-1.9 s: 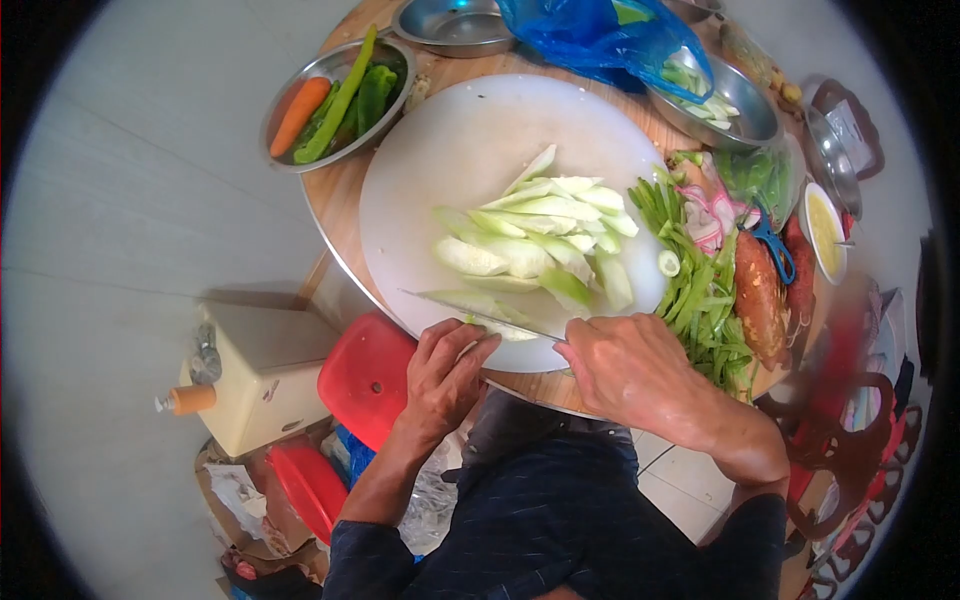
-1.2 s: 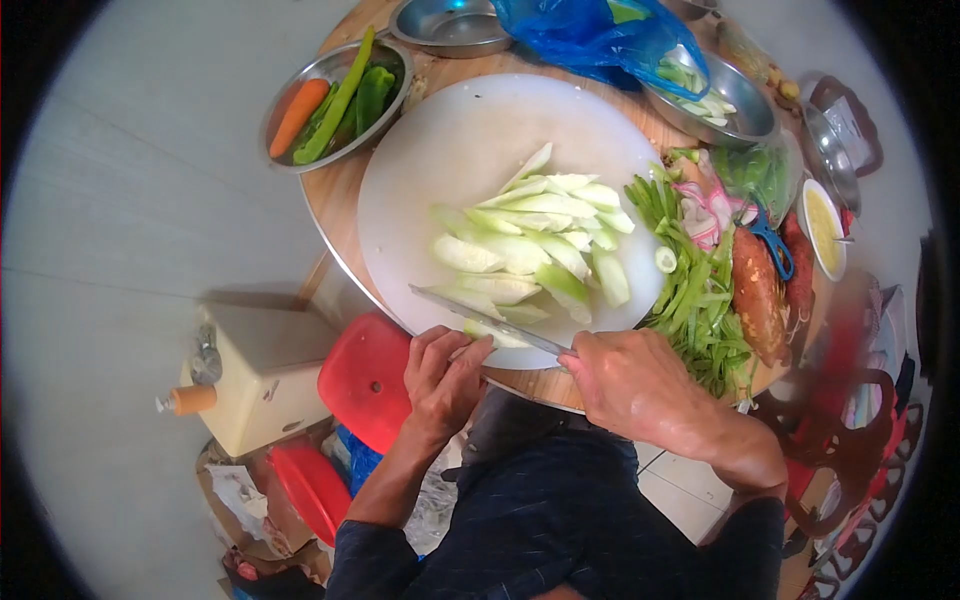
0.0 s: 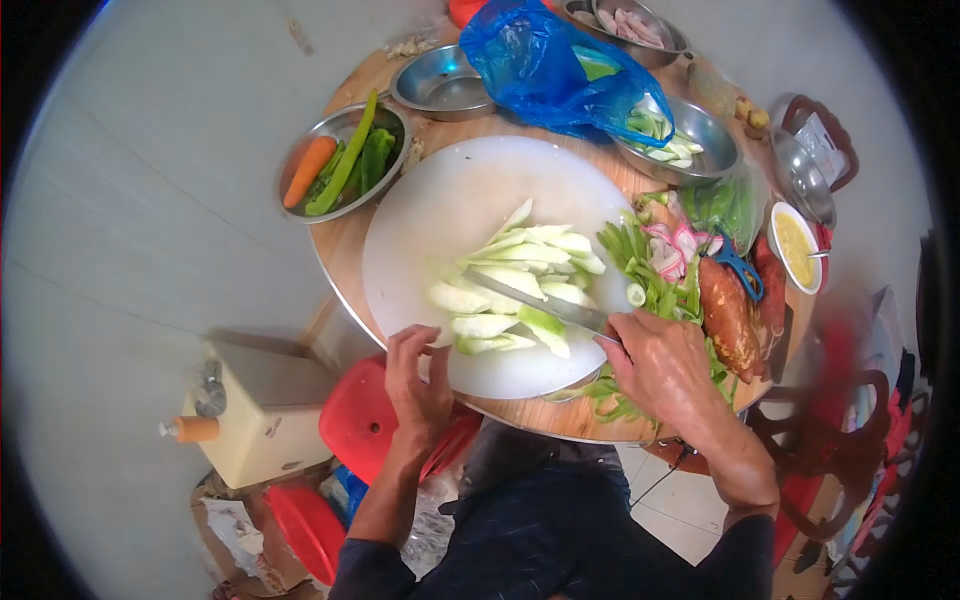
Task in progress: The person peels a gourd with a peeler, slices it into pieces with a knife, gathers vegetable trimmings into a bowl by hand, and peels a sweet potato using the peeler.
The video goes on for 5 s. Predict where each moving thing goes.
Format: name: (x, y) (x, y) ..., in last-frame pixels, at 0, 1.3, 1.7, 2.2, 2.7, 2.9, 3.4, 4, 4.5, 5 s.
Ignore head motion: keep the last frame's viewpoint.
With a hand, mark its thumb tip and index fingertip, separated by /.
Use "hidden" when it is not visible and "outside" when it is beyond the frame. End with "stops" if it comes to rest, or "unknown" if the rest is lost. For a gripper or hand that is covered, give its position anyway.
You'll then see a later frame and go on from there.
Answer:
cleaver with red handle: (547, 303) (657, 350) (620, 351) (578, 320) (573, 302) (594, 284) (736, 176) (743, 125) (742, 213) (595, 229)
large bunch of gourd slices: (533, 270) (550, 270) (558, 277) (562, 269) (559, 243) (580, 227) (731, 132) (674, 141) stops
left hand: (443, 349)/(436, 330) (519, 263)/(517, 214) (567, 284)/(562, 222) (584, 280)/(574, 227) (584, 244)/(570, 214) (603, 227)/(591, 196) (756, 136)/(733, 102) (678, 119)/(667, 114) (548, 121)/(563, 106) (455, 279)/(449, 232)
right hand: (608, 345)/(625, 342) (685, 404)/(685, 414) (625, 398)/(624, 411) (553, 338)/(555, 343) (550, 301)/(549, 305) (570, 283)/(570, 291) (723, 162)/(725, 174) (740, 146)/(739, 161) (746, 259)/(737, 270) (650, 270)/(652, 271)

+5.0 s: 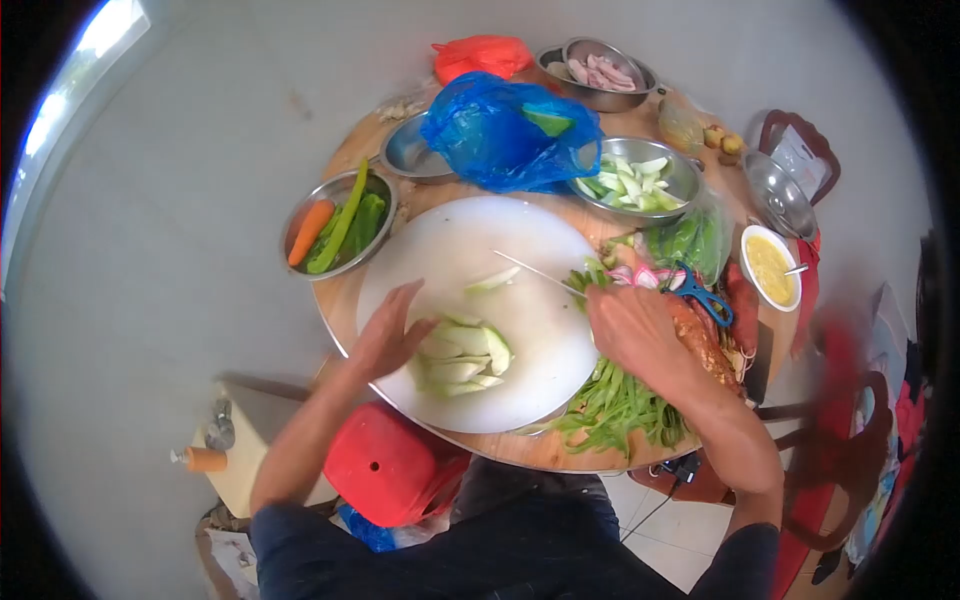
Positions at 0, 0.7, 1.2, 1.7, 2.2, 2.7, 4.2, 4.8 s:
cleaver with red handle: (549, 279) (537, 332) (481, 340) (512, 349) (691, 195) (703, 172) (791, 367) (743, 354)
small bunch of gourd slices: (462, 355) (477, 350) (461, 333) (488, 312) (683, 150) (651, 170) hidden hidden
thick blotchy sweet potato: (702, 342) (702, 342) (702, 342) (702, 342) (702, 342) (702, 342) (694, 361) (693, 227)
left hand: (433, 329)/(427, 288) (493, 380)/(433, 316) (481, 350)/(451, 315) (502, 323)/(474, 292) (693, 160)/(675, 135) (628, 149)/(627, 143) (667, 375)/(715, 350) (715, 266)/(694, 220)
right hand: (602, 311)/(605, 312) (556, 362)/(564, 380) (490, 379)/(492, 391) (507, 374)/(510, 386) (683, 199)/(681, 215) (712, 194)/(711, 206) (778, 417)/(767, 421) (743, 422)/(748, 403)

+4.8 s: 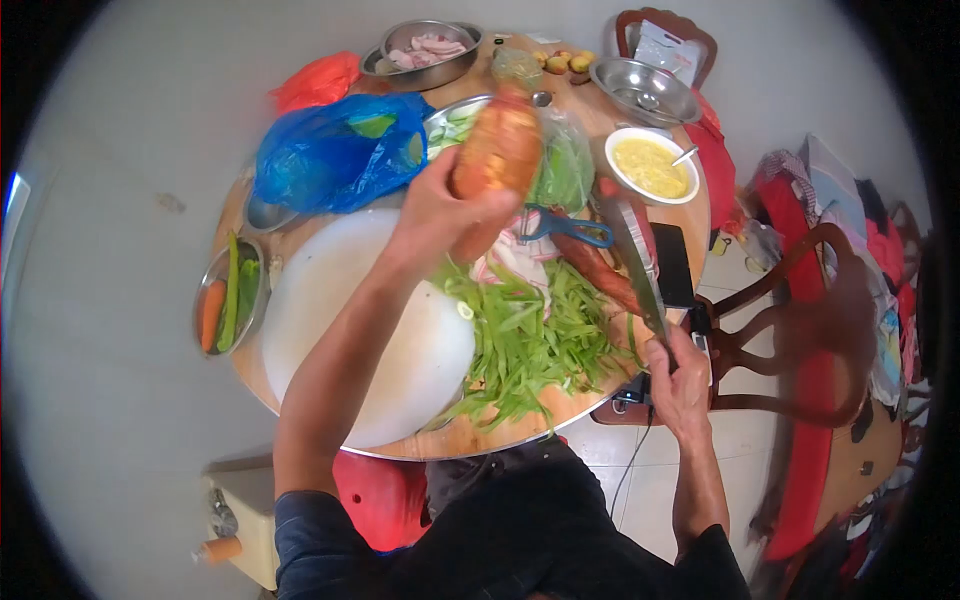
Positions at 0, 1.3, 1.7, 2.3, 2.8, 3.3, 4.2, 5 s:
cleaver with red handle: (638, 267) (386, 270) stops
thick blotchy sweet potato: (492, 168) (290, 273) stops
blue peeler: (569, 228) (569, 228) (569, 228) (569, 228) (569, 228) (552, 223) (580, 148) (538, 144)
clear bag of green vegetables: (561, 165) (561, 165) (561, 165) (561, 165) (561, 165) (561, 165) (533, 165) (526, 125)
left hand: (516, 199)/(494, 159) (302, 450)/(290, 441) (374, 468)/(374, 464) (381, 455)/(385, 452) (363, 468)/(358, 461) (375, 435)/(360, 418) (455, 172)/(461, 184) (478, 202)/(470, 196)
right hand: (656, 343)/(657, 320) (402, 346)/(393, 321) (516, 406)/(505, 398) (512, 414)/(509, 408) (527, 409)/(528, 398) (569, 241)/(577, 223) (561, 177)/(582, 179) (549, 155)/(563, 145)

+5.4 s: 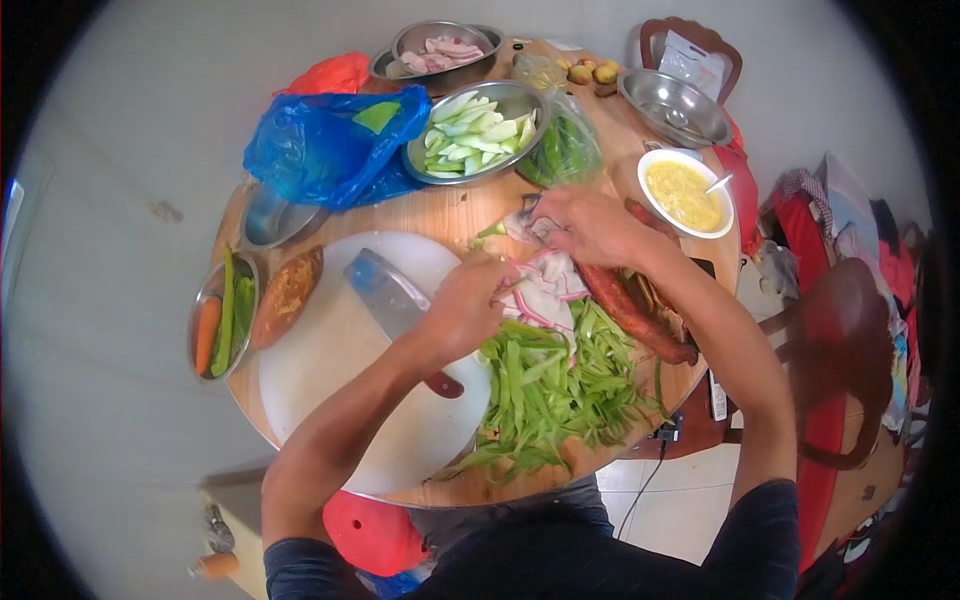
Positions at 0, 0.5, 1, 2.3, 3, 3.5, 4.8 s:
long thin sweet potato: (630, 315) (630, 315) (630, 315) (626, 308) (577, 282) (366, 399) (298, 354)
plump red sweet potato: (648, 222) (648, 222) (648, 222) (648, 222) (648, 222) (649, 247) (328, 366)
blue peeler: (564, 176) (564, 191) (562, 205) stops
white cloth with pink stripes: (542, 289) (557, 234) (527, 123) (615, 139) stops
pile of green gourd peels: (552, 382) (560, 382) (546, 359) stops
left hand: (504, 307)/(513, 268) (510, 402)/(524, 381) (515, 211)/(464, 153) (328, 467)/(328, 447) (372, 446)/(374, 416) (336, 385)/(346, 364) (443, 549)/(440, 540)
right hand: (548, 243)/(542, 210) (570, 164)/(566, 155) (551, 49)/(528, 57) (616, 287)/(628, 269) (581, 300)/(593, 245) (619, 283)/(639, 232) (322, 431)/(345, 382)

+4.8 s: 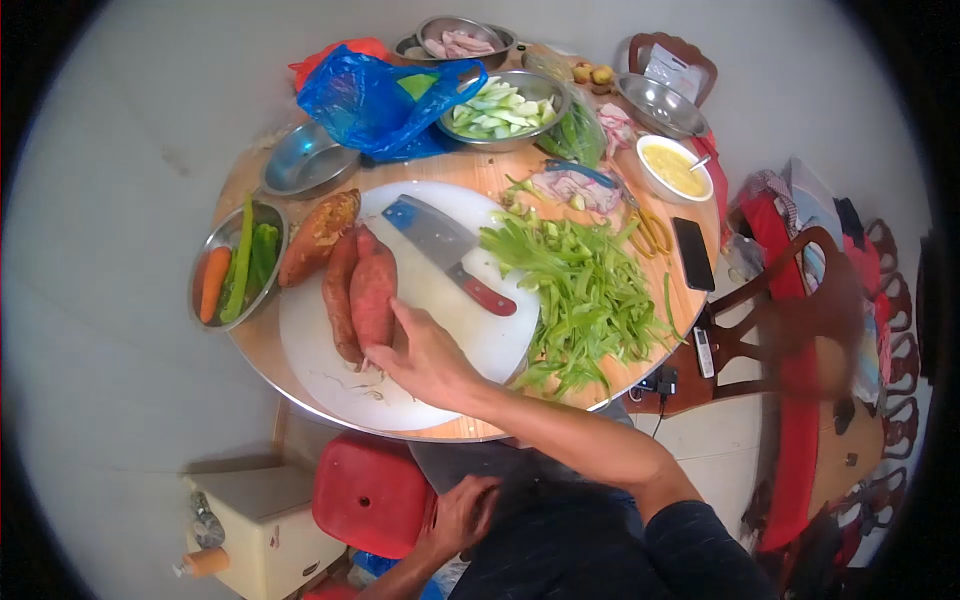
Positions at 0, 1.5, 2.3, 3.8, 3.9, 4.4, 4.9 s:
pile of green gourd peels: (579, 295) (579, 295) (579, 295) (557, 289) (557, 292) (569, 321) (571, 345)
left hand: (492, 492)/(491, 479) (598, 393)/(598, 384) (577, 398)/(576, 391) (539, 458)/(532, 447) (539, 458)/(533, 448) (540, 463)/(535, 452) (547, 480)/(543, 469)
right hand: (377, 350)/(399, 302) (641, 300)/(649, 284) (640, 307)/(648, 281) (584, 337)/(599, 298) (585, 343)/(601, 307) (595, 389)/(613, 357) (596, 461)/(596, 414)

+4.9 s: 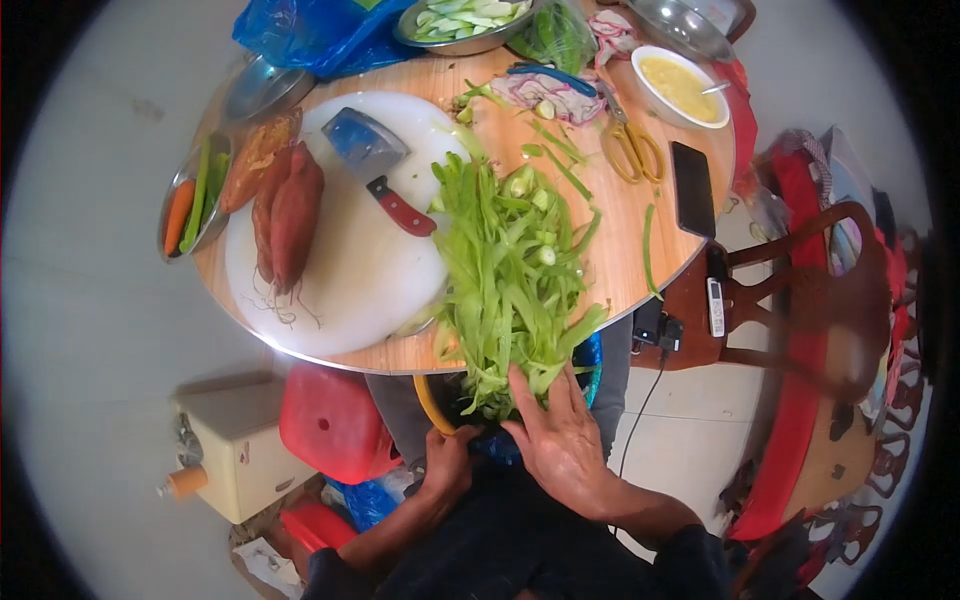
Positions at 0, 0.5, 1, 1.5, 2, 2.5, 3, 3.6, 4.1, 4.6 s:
pile of green gourd peels: (513, 277) (511, 294) (498, 322) (507, 373) (517, 382) (517, 382) (517, 382) (508, 376) (479, 396) (499, 389)
left hand: (475, 427)/(475, 414) (483, 446)/(481, 441) (483, 445)/(483, 431) (483, 441)/(483, 428) (479, 440)/(477, 426) (478, 434)/(477, 421) (477, 432)/(477, 419) (467, 429)/(471, 421) (465, 431)/(465, 412) (470, 429)/(469, 412)
right hand: (511, 424)/(513, 369) (507, 211)/(545, 165) (505, 323)/(518, 281) (528, 434)/(529, 399) (549, 126)/(545, 102) (472, 108)/(464, 96) (507, 180)/(489, 173) (459, 309)/(465, 274) (490, 405)/(474, 372) (527, 293)/(537, 268)

